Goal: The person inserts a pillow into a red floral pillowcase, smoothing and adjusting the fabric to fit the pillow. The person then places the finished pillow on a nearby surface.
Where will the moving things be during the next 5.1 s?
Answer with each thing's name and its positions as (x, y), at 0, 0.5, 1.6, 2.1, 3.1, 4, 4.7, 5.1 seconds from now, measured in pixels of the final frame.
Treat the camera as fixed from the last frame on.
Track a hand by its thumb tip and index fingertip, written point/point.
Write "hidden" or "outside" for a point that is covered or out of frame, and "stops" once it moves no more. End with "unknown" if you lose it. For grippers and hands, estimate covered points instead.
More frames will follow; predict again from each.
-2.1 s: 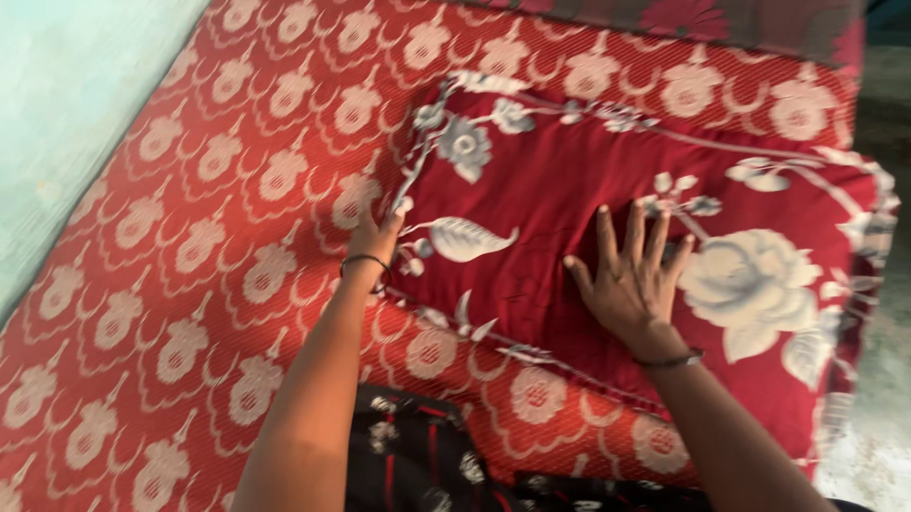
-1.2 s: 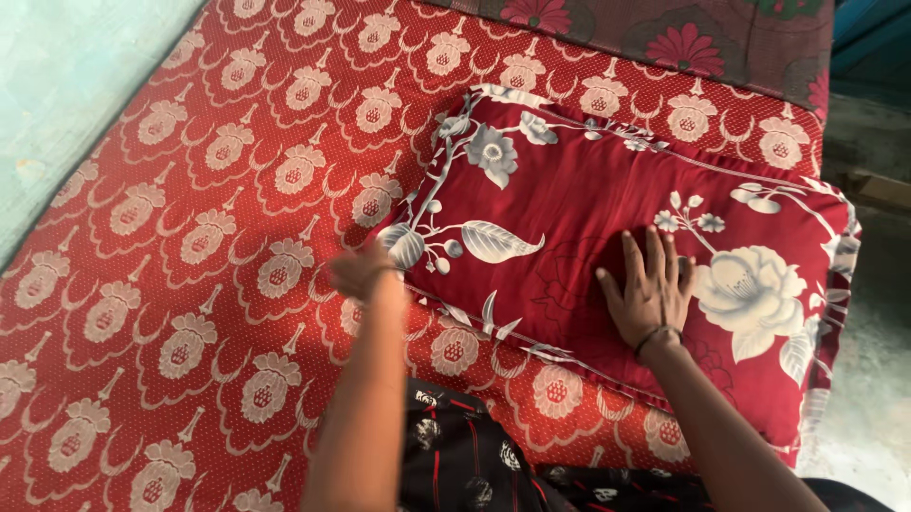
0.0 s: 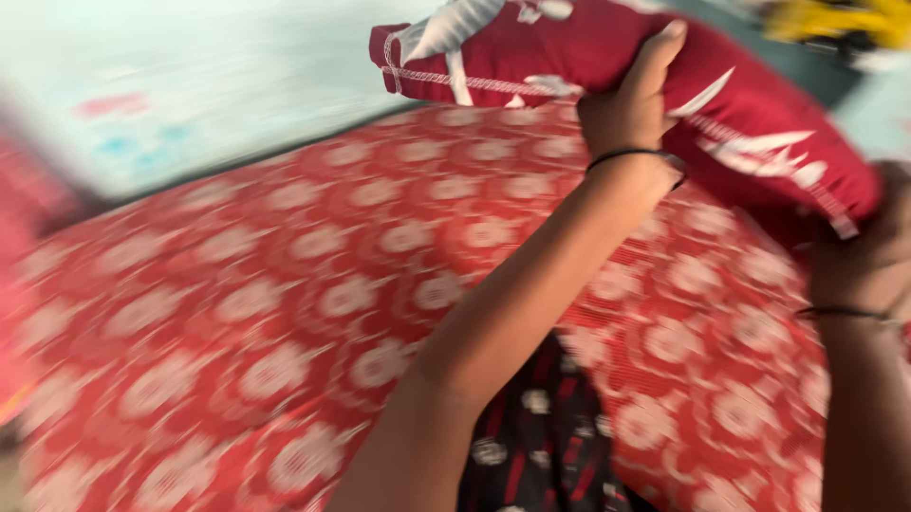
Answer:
pillow in red floral pillowcase: (655, 78) (187, 109) (149, 305) (157, 312) (162, 316) (175, 307) (178, 305) (107, 282)
left hand: (671, 36)/(652, 51) (93, 10)/(119, 29) (176, 412)/(109, 452) (200, 433)/(136, 468) (235, 460)/(203, 485) (244, 457)/(220, 485) (245, 453)/(186, 482) (283, 390)/(226, 400)
right hand: (782, 219)/(830, 186) (406, 94)/(396, 110) (236, 332)/(275, 291) (230, 339)/(246, 290) (265, 289)/(281, 295) (287, 315)/(315, 309) (303, 358)/(322, 342) (368, 281)/(371, 246)

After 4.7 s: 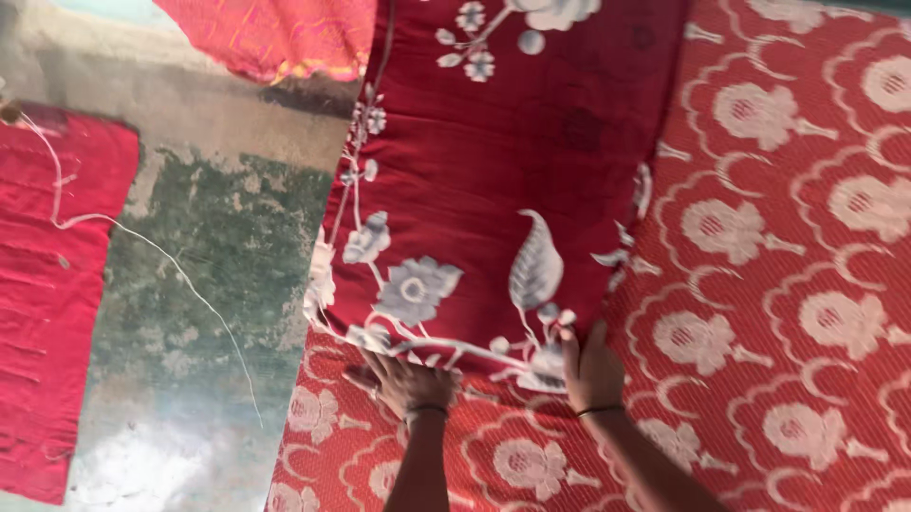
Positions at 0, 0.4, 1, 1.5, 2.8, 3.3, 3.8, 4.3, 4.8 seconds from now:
pillow in red floral pillowcase: (498, 156) outside stops
left hand: (444, 356)/(387, 334) (522, 349)/(468, 310) outside unknown
right hand: (566, 331)/(592, 322) (790, 422)/(848, 368) outside unknown

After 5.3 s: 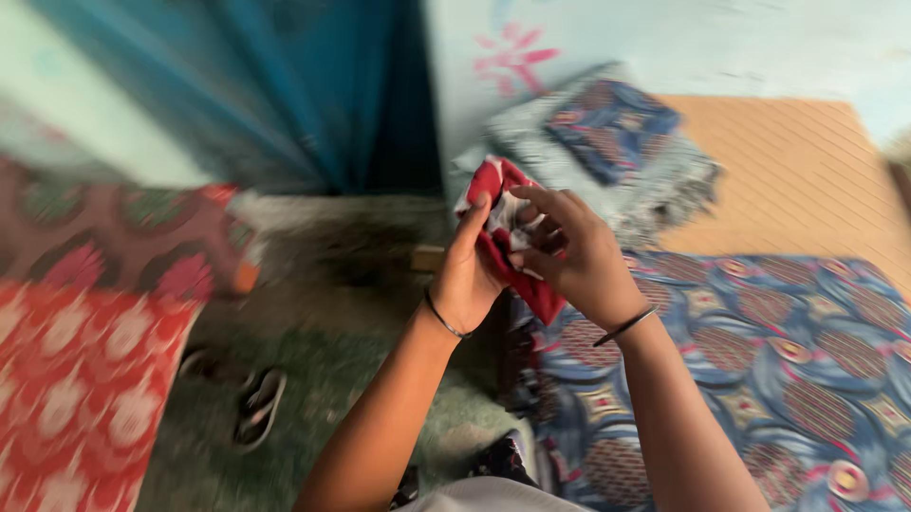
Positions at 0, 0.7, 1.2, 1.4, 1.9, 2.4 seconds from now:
empty red floral pillowcase: (508, 235) outside outside outside outside outside
left hand: (472, 201)/(524, 198) (24, 511)/outside outside outside outside (30, 464)/(36, 472)
right hand: (510, 263)/(510, 211) (112, 348)/(106, 339) outside outside outside outside/(5, 397)

